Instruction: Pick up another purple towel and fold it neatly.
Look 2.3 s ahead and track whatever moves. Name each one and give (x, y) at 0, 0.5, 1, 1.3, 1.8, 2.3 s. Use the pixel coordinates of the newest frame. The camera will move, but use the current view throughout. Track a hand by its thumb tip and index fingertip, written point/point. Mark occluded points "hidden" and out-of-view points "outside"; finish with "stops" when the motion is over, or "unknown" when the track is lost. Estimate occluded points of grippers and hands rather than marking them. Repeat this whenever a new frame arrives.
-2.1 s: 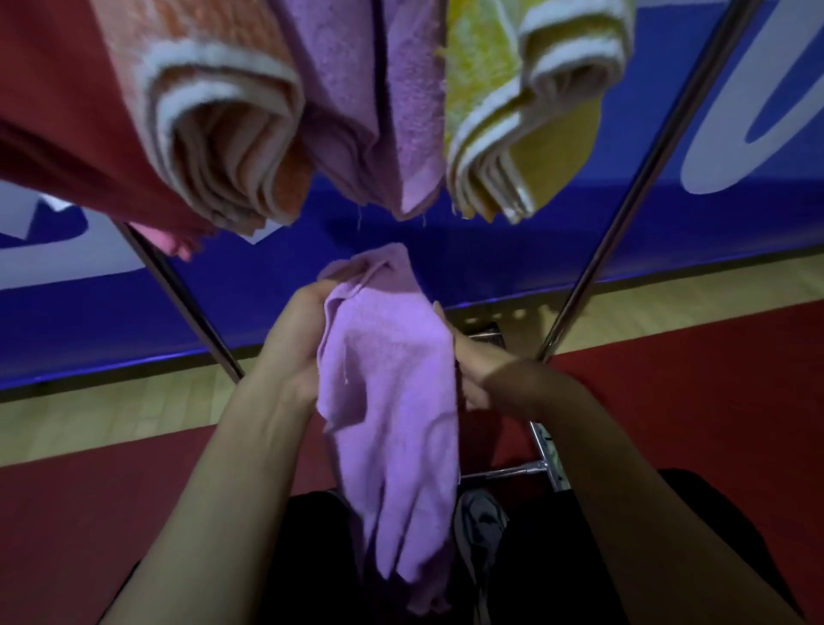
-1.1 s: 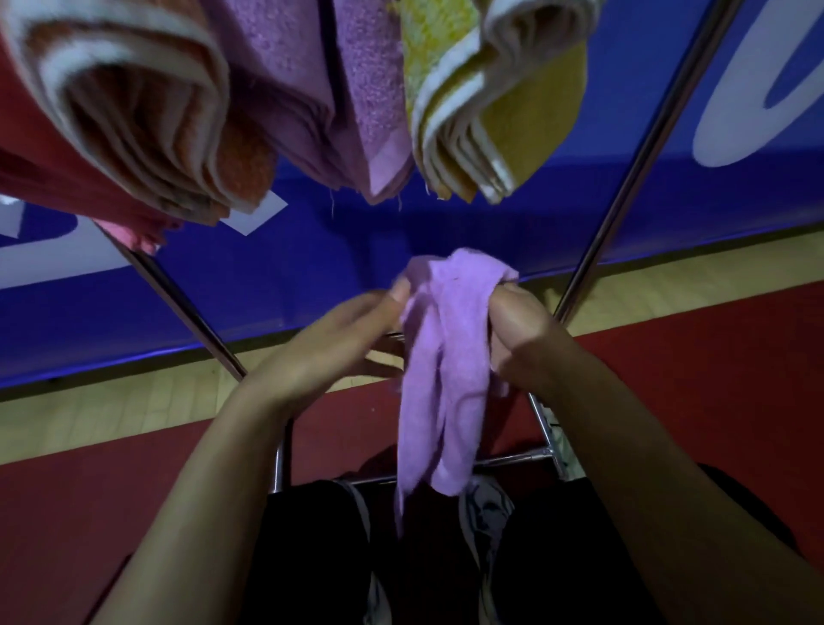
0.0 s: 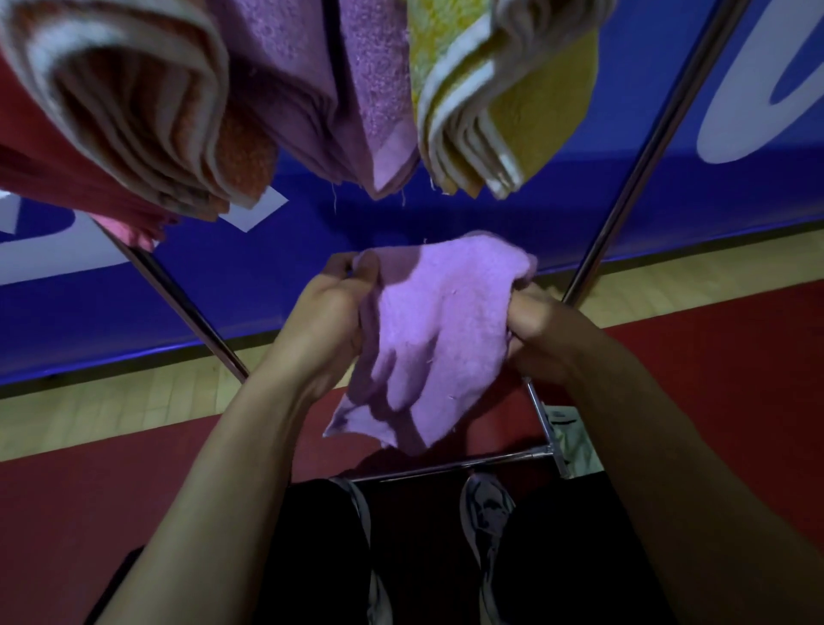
small light purple towel: (431, 332) (427, 330) (387, 333) (404, 330) (427, 368) (423, 356)
left hand: (366, 263)/(381, 269) (308, 238)/(323, 245) (254, 251)/(270, 225) (246, 249)/(273, 233) (335, 310)/(342, 283) (284, 310)/(297, 253)
right hand: (474, 298)/(459, 293) (475, 265)/(475, 291) (512, 305)/(511, 288) (529, 264)/(527, 231) (548, 273)/(575, 242) (576, 294)/(545, 247)

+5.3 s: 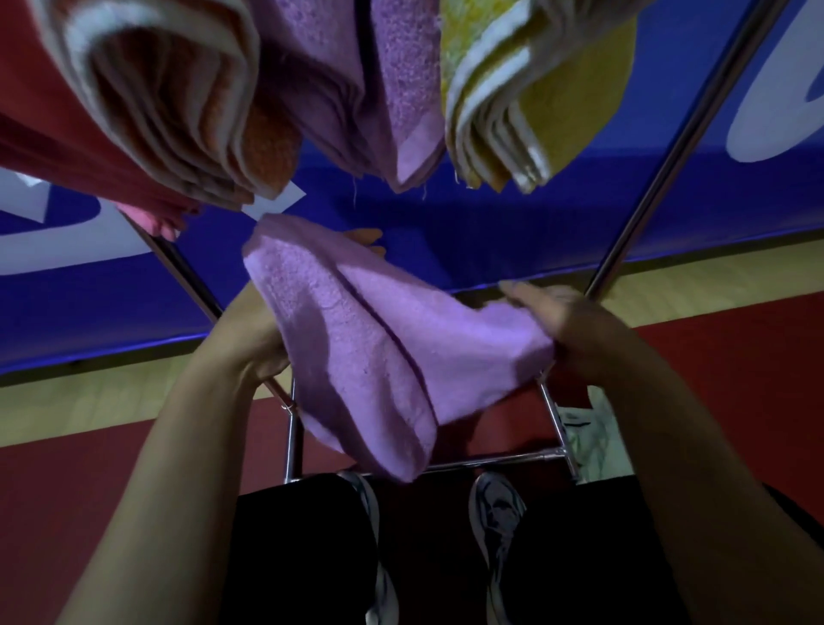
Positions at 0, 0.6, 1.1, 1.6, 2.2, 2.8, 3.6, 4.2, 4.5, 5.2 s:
small light purple towel: (386, 341) (461, 338) (442, 310) (453, 351) (439, 372) (421, 362) (410, 368) (440, 376) (433, 360) (437, 371)
left hand: (350, 257)/(343, 270) (336, 271)/(336, 277) (294, 235)/(316, 246) (345, 265)/(380, 257) (458, 275)/(455, 315) (413, 264)/(416, 305) (423, 305)/(392, 337) (450, 285)/(434, 323) (441, 281)/(426, 311) (462, 288)/(473, 303)
right hand: (494, 283)/(493, 316) (569, 269)/(574, 255) (609, 238)/(595, 230) (579, 230)/(555, 226) (461, 335)/(461, 289) (422, 372)/(458, 354) (470, 333)/(476, 335) (442, 308)/(469, 270) (448, 304)/(472, 294) (456, 294)/(473, 287)

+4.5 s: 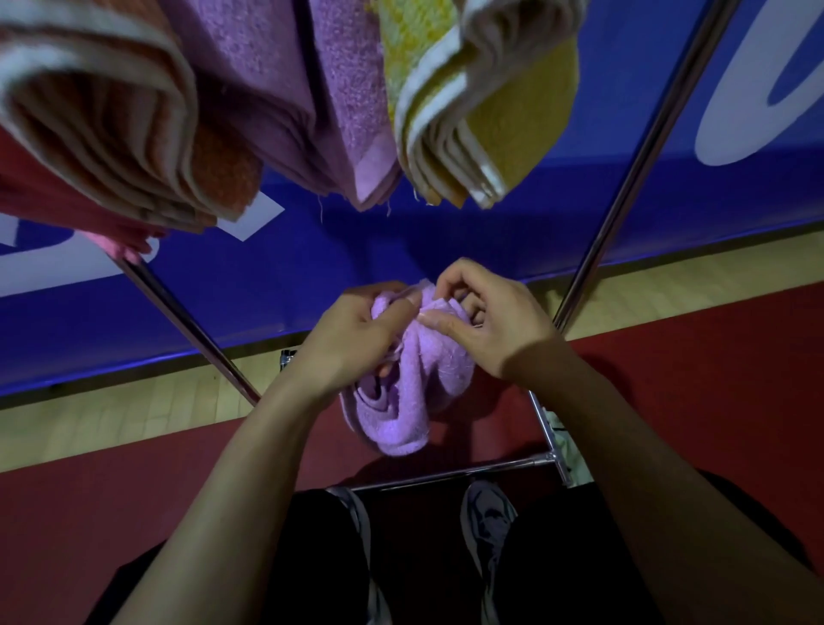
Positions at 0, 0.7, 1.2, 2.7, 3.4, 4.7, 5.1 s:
small light purple towel: (409, 374) (413, 385) (414, 386) (494, 357) (505, 342) (475, 381) (476, 384)
left hand: (414, 294)/(402, 324) (434, 301)/(446, 316) (422, 316)/(433, 328) (392, 390)/(364, 368) (336, 323)/(359, 327) (318, 390)/(328, 391) (352, 381)/(369, 363)
right hand: (423, 317)/(446, 307) (430, 307)/(446, 299) (431, 304)/(448, 299) (559, 249)/(561, 264) (640, 235)/(670, 284) (574, 248)/(613, 287) (501, 262)/(529, 296)

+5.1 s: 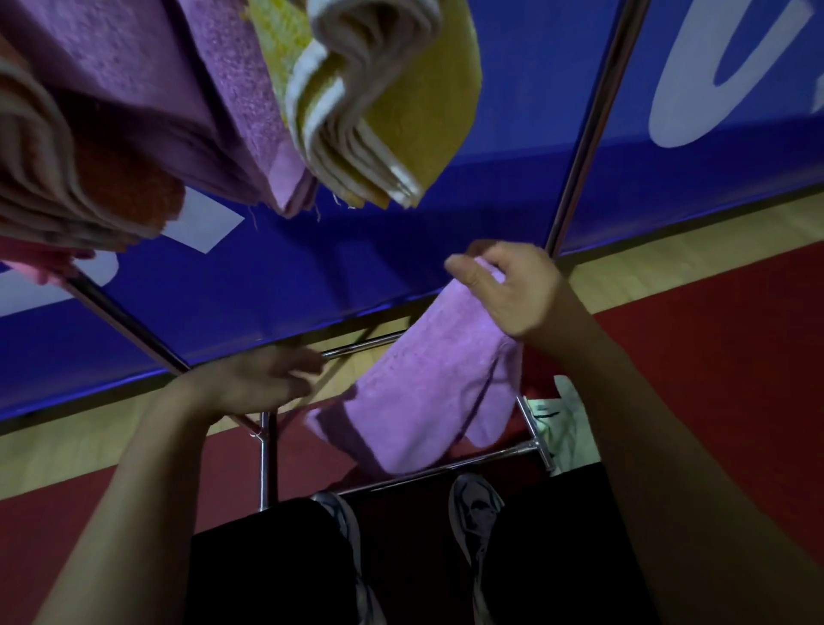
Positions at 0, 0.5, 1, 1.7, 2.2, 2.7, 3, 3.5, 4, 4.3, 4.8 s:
small light purple towel: (431, 380) (441, 394) (366, 367) (357, 361) (438, 378) (401, 388) (424, 383) (405, 385) (424, 387) stops
left hand: (315, 386)/(334, 367) (424, 330)/(417, 353) (320, 251)/(322, 293) (219, 261)/(227, 304) (398, 304)/(399, 327) (420, 318)/(415, 325) (405, 302)/(400, 336) (406, 307)/(407, 325) (402, 299)/(408, 324) (399, 296)/(414, 319) (398, 297)/(411, 328)
right hand: (447, 258)/(479, 290) (385, 307)/(424, 314) (410, 409)/(458, 383) (459, 308)/(463, 313) (402, 297)/(398, 291) (412, 293)/(400, 292) (406, 295)/(400, 277) (413, 304)/(397, 265) (414, 302)/(414, 296) (413, 304)/(414, 302) (408, 314)/(408, 308)

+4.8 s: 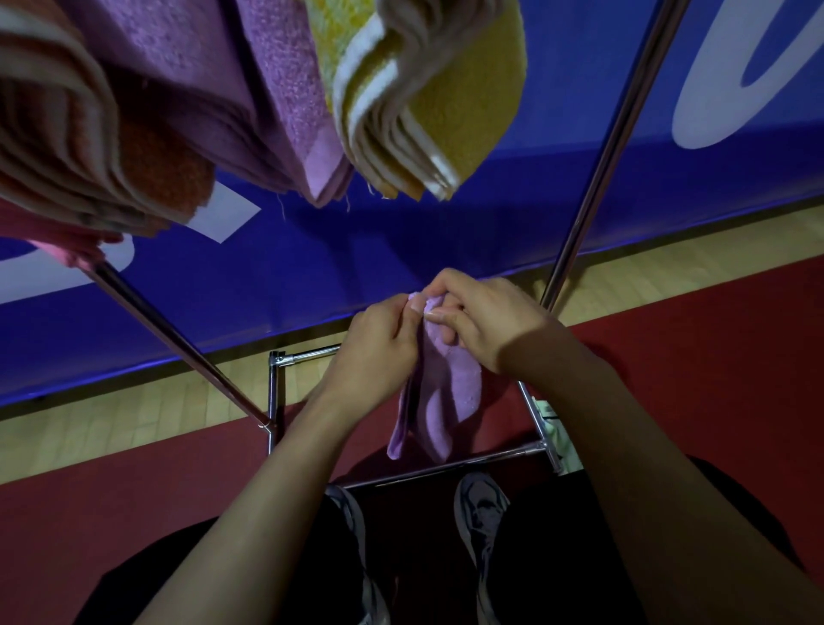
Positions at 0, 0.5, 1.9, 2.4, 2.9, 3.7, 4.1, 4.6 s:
small light purple towel: (440, 380) (447, 377) (453, 379) (431, 374) (433, 377) (407, 365) (411, 348) (399, 346)
left hand: (420, 292)/(430, 324) (400, 285)/(432, 312) (421, 296)/(446, 314) (434, 282)/(450, 297) (413, 286)/(422, 314) (367, 273)/(365, 300) (346, 284)/(367, 284) (344, 286)/(360, 281)
right hand: (429, 310)/(429, 303) (419, 300)/(415, 278) (421, 290)/(408, 274) (427, 304)/(427, 289) (420, 301)/(412, 278) (440, 349)/(452, 339) (462, 308)/(494, 318) (464, 336)/(464, 312)

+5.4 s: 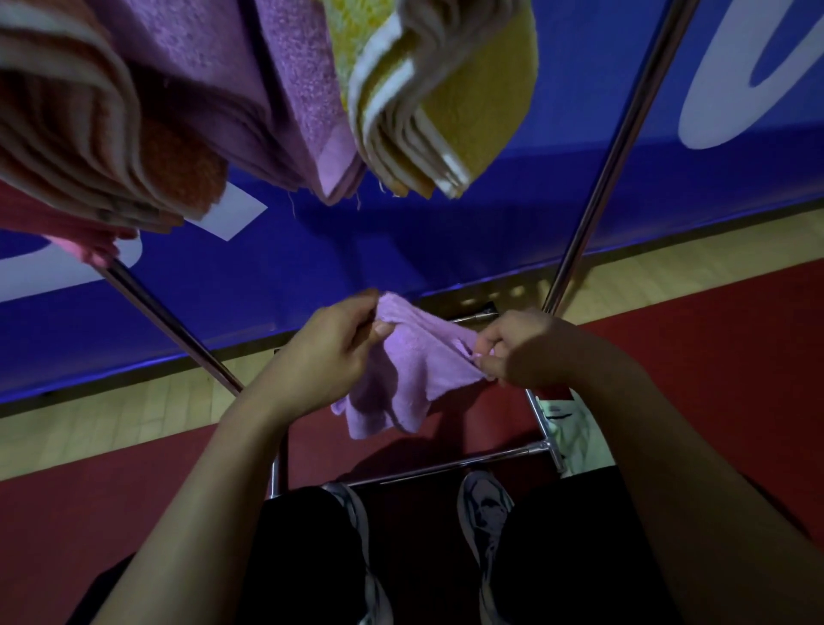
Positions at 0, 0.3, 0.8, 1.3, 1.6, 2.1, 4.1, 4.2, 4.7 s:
small light purple towel: (409, 363) (422, 387) (424, 388) (401, 364) (405, 356) (396, 356) (379, 337) (378, 341) (458, 328)
left hand: (390, 321)/(388, 330) (390, 346)/(372, 355) (388, 351)/(370, 358) (388, 306)/(375, 324) (377, 300)/(371, 314) (374, 294)/(381, 299) (315, 286)/(327, 277) (296, 299)/(324, 279) (374, 287)/(397, 308)
right hand: (478, 360)/(489, 371) (487, 350)/(507, 361) (515, 384)/(507, 391) (437, 371)/(453, 368) (445, 352)/(451, 354) (425, 373)/(426, 307) (447, 281)/(421, 276) (429, 304)/(410, 309) (465, 266)/(445, 269)

